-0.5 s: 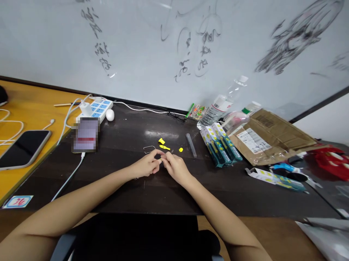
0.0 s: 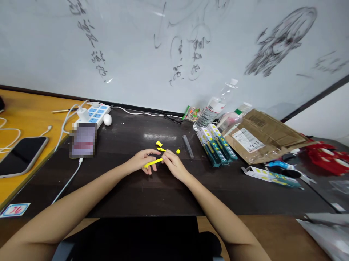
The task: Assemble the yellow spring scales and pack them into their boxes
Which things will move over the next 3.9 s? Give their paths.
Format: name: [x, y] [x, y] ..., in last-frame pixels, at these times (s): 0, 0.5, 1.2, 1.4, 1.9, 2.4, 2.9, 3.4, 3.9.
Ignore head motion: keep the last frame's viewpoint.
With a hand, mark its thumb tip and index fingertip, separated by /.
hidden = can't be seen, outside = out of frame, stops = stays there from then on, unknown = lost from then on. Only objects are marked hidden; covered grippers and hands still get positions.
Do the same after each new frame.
yellow scale rod with spring and hook: [154, 162] [155, 159] [146, 147] [141, 149] [147, 161] [144, 167] [141, 174] [143, 171] [143, 171]
yellow threaded connector stem: [161, 149] [161, 149] [161, 149] [161, 149] [161, 149] [161, 149] [162, 150] [162, 149] [157, 155]
left hand: [168, 154]/[170, 149] [164, 145]/[169, 142] [155, 136]/[158, 133] [157, 138]/[158, 134] [166, 154]/[166, 147] [166, 150]/[168, 150] [169, 156]/[167, 157] [168, 152]/[165, 154] [167, 150]/[163, 150]
right hand: [174, 151]/[175, 160] [164, 162]/[171, 165] [164, 162]/[166, 170] [164, 163]/[166, 171] [167, 159]/[169, 165] [192, 144]/[188, 141] [176, 148]/[175, 146] [173, 146]/[173, 146] [170, 154]/[167, 153]

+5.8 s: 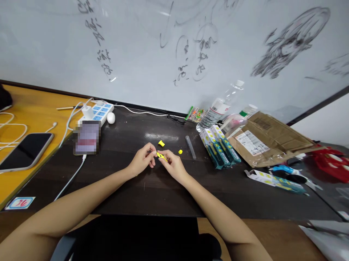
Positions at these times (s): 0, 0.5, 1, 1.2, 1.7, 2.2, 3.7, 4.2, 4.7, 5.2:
yellow threaded connector stem: [161, 156] [161, 157] [162, 158] [164, 158] [162, 158] [165, 151] [158, 147] [164, 152] stops
clear plastic tube: hidden hidden hidden hidden hidden hidden [190, 145] [183, 138] [174, 144] [172, 147]
left hand: [168, 148]/[165, 149] [169, 149]/[166, 150] [170, 151]/[166, 153] [172, 153]/[167, 155] [171, 153]/[171, 159] [172, 151]/[170, 155] [169, 147]/[168, 150] [172, 153]/[170, 156] [171, 152]/[169, 155] [167, 156]/[168, 150]
right hand: [171, 154]/[168, 150] [170, 156]/[168, 152] [171, 155]/[172, 155] [172, 155]/[172, 156] [175, 153]/[173, 155] [182, 147]/[179, 145] [200, 144]/[202, 144] [190, 138]/[190, 137] [180, 146]/[180, 143] [178, 148]/[178, 145]

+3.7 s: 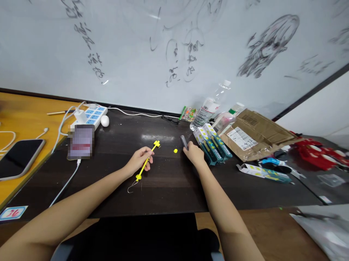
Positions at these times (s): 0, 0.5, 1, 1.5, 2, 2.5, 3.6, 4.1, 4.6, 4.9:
yellow scale rod with spring and hook: [144, 166] [143, 172] [143, 170] [146, 167] [151, 162] [154, 159] [161, 156] [165, 152] stops
yellow threaded connector stem: [154, 148] [160, 153] [160, 153] [161, 154] [167, 148] [170, 146] [179, 140] [184, 138] [187, 138] [188, 138]
clear plastic tube: [185, 144] [178, 138] [170, 144] [168, 147] [173, 144] [171, 145] [171, 147] [174, 145] stops
left hand: [165, 147]/[164, 150] [168, 153]/[166, 156] [167, 152]/[165, 155] [163, 156]/[164, 150] [167, 154]/[165, 155] [164, 153]/[163, 153] [163, 158]/[168, 153] [169, 156]/[168, 157] [167, 156]/[166, 160] [166, 156]/[166, 160]
right hand: [195, 143]/[197, 142] [185, 138]/[184, 137] [175, 146]/[175, 143] [174, 148]/[173, 145] [177, 145]/[175, 142] [175, 147]/[174, 144] [173, 151]/[172, 147] [175, 148]/[174, 145] stops

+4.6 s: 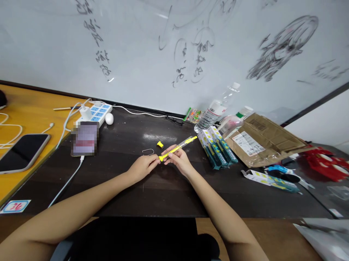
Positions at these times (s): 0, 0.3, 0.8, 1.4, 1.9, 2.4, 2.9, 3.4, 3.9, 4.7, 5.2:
yellow scale rod with spring and hook: [170, 152] [170, 152] [168, 154] [166, 153] [165, 155] [163, 162] [162, 164] [169, 157] [169, 157] [169, 157] [150, 140]
yellow threaded connector stem: [191, 139] [192, 140] [188, 142] [187, 143] [179, 147] [185, 162] [189, 171] [194, 157] [193, 154] [194, 156] [168, 137]
clear plastic tube: [178, 146] [178, 146] [176, 149] [174, 149] [173, 150] [172, 161] [173, 166] [178, 156] [178, 154] [179, 156] [157, 138]
left hand: [170, 157]/[169, 161] [169, 157]/[169, 160] [168, 157]/[166, 160] [171, 158]/[165, 160] [169, 154]/[168, 159] [169, 151]/[169, 151] [160, 141]/[169, 144] [171, 152]/[165, 156] [171, 153]/[166, 158] [171, 152]/[171, 158] [156, 136]/[154, 144]
right hand: [179, 150]/[179, 147] [179, 150]/[179, 147] [177, 151]/[177, 148] [175, 150]/[175, 147] [172, 153]/[171, 151] [165, 162]/[165, 157] [166, 161]/[168, 157] [170, 155]/[172, 154] [170, 156]/[171, 153] [171, 155]/[172, 153] [180, 147]/[179, 141]

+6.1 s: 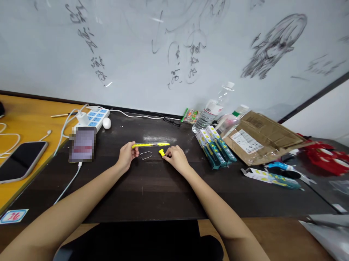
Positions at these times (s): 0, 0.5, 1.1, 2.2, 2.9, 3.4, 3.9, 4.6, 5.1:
yellow end cap: [162, 152] [162, 153] [162, 153] [162, 153] [165, 152] [173, 144] [173, 144] [173, 145] [171, 146]
right hand: [174, 152]/[177, 152] [181, 143]/[184, 142] [180, 145]/[183, 143] [181, 143]/[181, 143] [172, 150]/[175, 148] [185, 141]/[189, 142] stops

